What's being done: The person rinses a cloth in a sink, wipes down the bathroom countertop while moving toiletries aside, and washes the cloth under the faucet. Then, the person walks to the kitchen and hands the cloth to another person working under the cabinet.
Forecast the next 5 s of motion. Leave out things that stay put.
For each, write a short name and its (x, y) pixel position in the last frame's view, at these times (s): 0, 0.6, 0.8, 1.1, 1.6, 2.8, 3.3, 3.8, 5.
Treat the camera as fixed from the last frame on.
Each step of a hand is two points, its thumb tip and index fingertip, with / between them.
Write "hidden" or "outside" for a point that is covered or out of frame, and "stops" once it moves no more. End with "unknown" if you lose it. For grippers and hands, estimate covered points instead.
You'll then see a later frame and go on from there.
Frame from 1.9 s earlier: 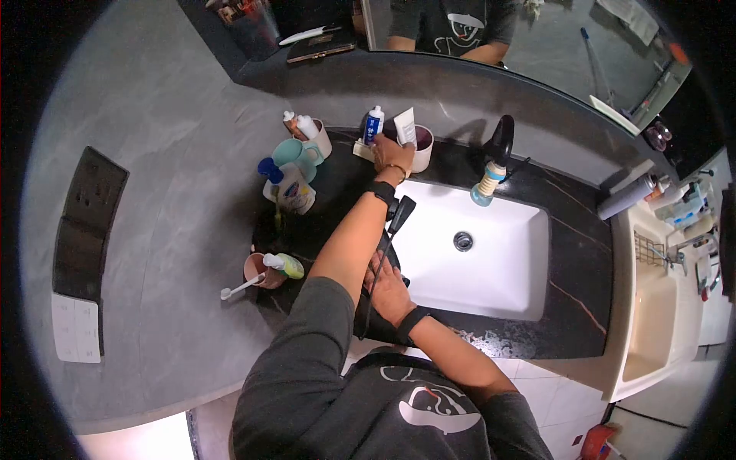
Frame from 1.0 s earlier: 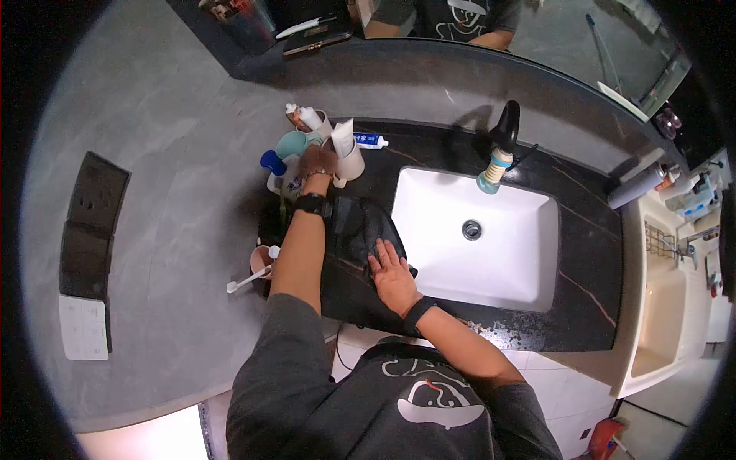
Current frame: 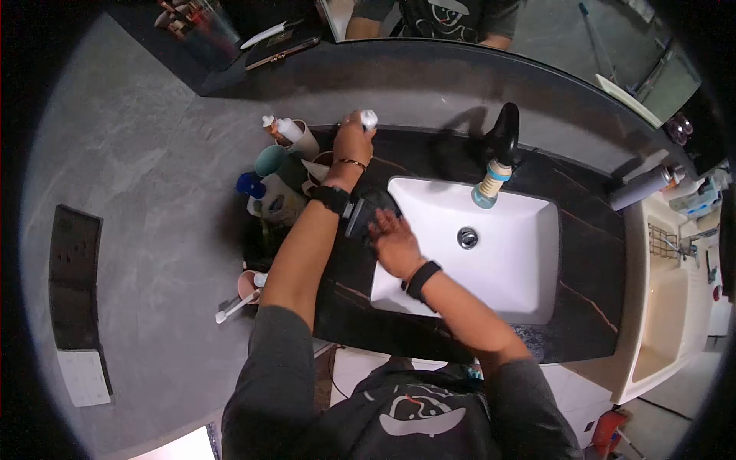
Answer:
yellow and dark gray cloth: (378, 216) (380, 170) (380, 159) (460, 158) (538, 183) (439, 323) (541, 292) (538, 201) (460, 205)
beige mug holding a white tube: (321, 171) (321, 171) (321, 171) (321, 171) (321, 171) (324, 162) (324, 153) stops
blue and white toothpaste tube in a squeezer stand: (365, 122) (325, 179) (353, 201) (375, 192) (382, 138) stops
left hand: (367, 128)/(360, 116) (325, 200)/(301, 177) (354, 217)/(335, 193) (376, 195)/(363, 176) (384, 129)/(367, 122) (348, 167)/(347, 164) (454, 239)/(456, 228) (448, 273)/(448, 267) (462, 203)/(445, 196)
right hand: (377, 241)/(375, 223) (361, 187)/(359, 163) (368, 178)/(365, 156) (447, 168)/(454, 153) (542, 189)/(549, 179) (452, 340)/(441, 322) (560, 276)/(565, 260) (546, 160)/(540, 145) (470, 206)/(458, 208)

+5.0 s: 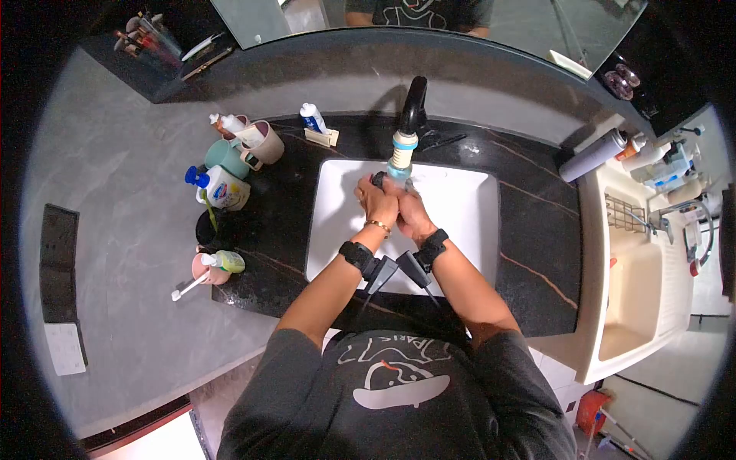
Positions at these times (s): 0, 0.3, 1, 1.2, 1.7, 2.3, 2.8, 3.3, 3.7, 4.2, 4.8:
yellow and dark gray cloth: (383, 181) (386, 181) (379, 201) (380, 201) (399, 202) (397, 217) (395, 198) (411, 182) (398, 208) (382, 176) (385, 186)
left hand: (384, 177)/(369, 173) (384, 175)/(377, 174) (371, 172)/(375, 179) (368, 173)/(375, 177) (388, 177)/(381, 176) (396, 173)/(391, 179) (377, 164)/(386, 168) (402, 176)/(389, 170) (384, 165)/(389, 179) (365, 165)/(370, 167) (386, 172)/(400, 179)
right hand: (392, 180)/(383, 183) (384, 187)/(381, 185) (421, 183)/(427, 170) (386, 213)/(385, 206) (400, 175)/(390, 176) (401, 181)/(397, 181) (410, 171)/(401, 168) (399, 174)/(387, 173) (399, 180)/(394, 182) (423, 178)/(428, 175) (389, 204)/(389, 195)

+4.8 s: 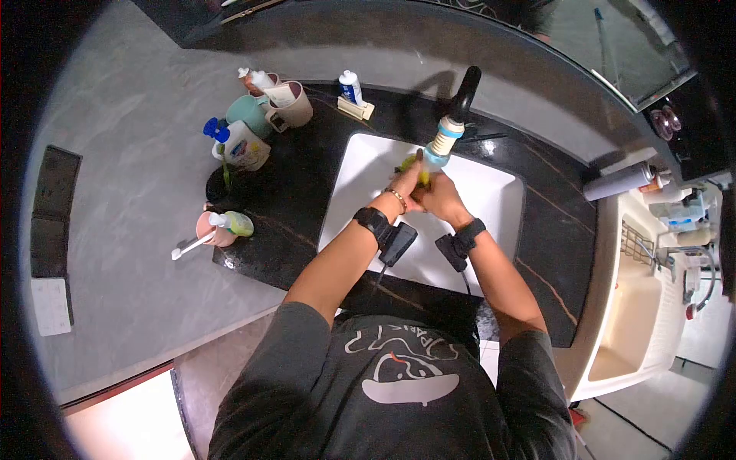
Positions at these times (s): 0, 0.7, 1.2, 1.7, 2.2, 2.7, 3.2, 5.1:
yellow and dark gray cloth: (416, 170) (415, 189) (437, 212) (447, 181) (447, 197) (427, 219) (433, 192) outside
left hand: (419, 155)/(431, 166) (403, 179)/(405, 176) (448, 207)/(444, 204) (451, 222)/(443, 204) (434, 209)/(427, 183) (412, 198)/(432, 208) (439, 198)/(434, 185) outside
right hand: (419, 189)/(419, 180) (478, 128)/(490, 118) (444, 187)/(432, 185) (419, 186)/(433, 185) (436, 175)/(443, 172) (438, 191)/(440, 195) (456, 173)/(432, 181) (247, 431)/(247, 424)

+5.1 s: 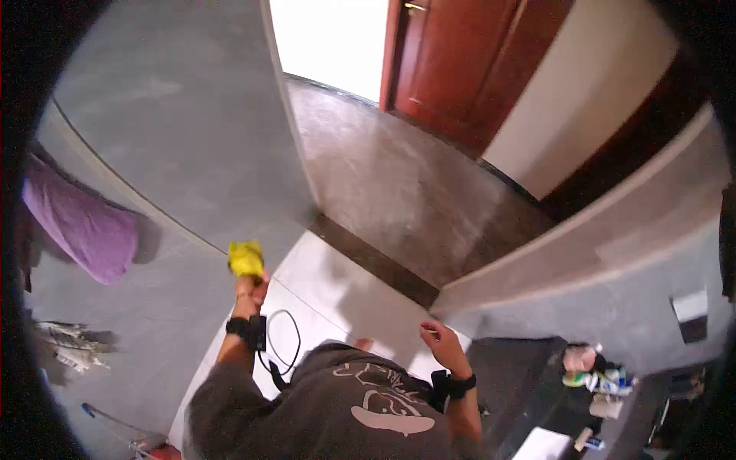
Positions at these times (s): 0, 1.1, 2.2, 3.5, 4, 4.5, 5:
yellow and dark gray cloth: (246, 259) (371, 95) (311, 22) (273, 34) (261, 33) (260, 32) (249, 44)
left hand: (250, 257)/(256, 260) (349, 81)/(351, 83) (306, 22)/(313, 25) (237, 74)/(237, 76) (236, 83)/(236, 85) (209, 53)/(209, 56) (201, 14)/(200, 13)
right hand: (425, 329)/(425, 324) (384, 93)/(381, 97) (308, 30)/(306, 25) (274, 33)/(272, 35) (260, 31)/(259, 34) (256, 33)/(258, 35) (249, 41)/(252, 43)

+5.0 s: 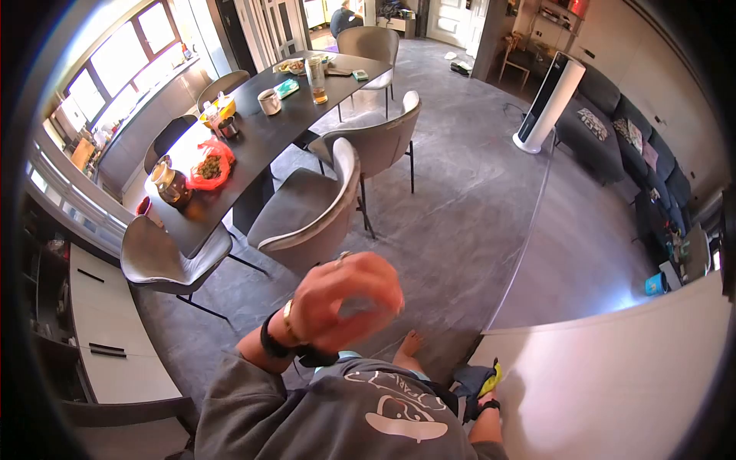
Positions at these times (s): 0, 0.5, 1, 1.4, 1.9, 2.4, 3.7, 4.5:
yellow and dark gray cloth: (476, 382) (501, 330) (538, 295) (546, 289) (574, 238) (584, 271) (632, 269) hidden
left hand: (387, 311)/(395, 299) (539, 237)/(548, 149) (532, 106)/(536, 104) (427, 192)/(421, 193) (461, 205)/(458, 207) (506, 181)/(500, 183) (567, 209)/(562, 209) (589, 210)/(580, 214)
right hand: (480, 384)/(480, 385) (510, 319)/(509, 323) (538, 286)/(534, 293) (554, 287)/(549, 295) (580, 237)/(574, 243) (590, 266)/(582, 271) (630, 262)/(622, 267) (631, 261)/(621, 266)

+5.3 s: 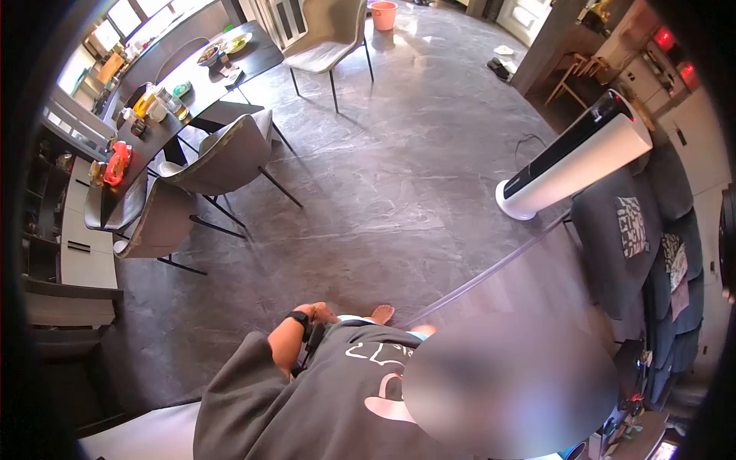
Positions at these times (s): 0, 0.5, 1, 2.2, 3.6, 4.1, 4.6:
yellow and dark gray cloth: hidden (507, 224) (498, 136) (473, 39) outside outside outside
left hand: (339, 318)/(333, 318) (326, 299)/(323, 297) (341, 211)/(342, 215) (372, 49)/(373, 53) (403, 3)/(402, 5) outside outside
right hand: (508, 363)/(493, 360) (523, 217)/(510, 222) (507, 123)/(497, 130) (479, 34)/(474, 39) outside outside outside

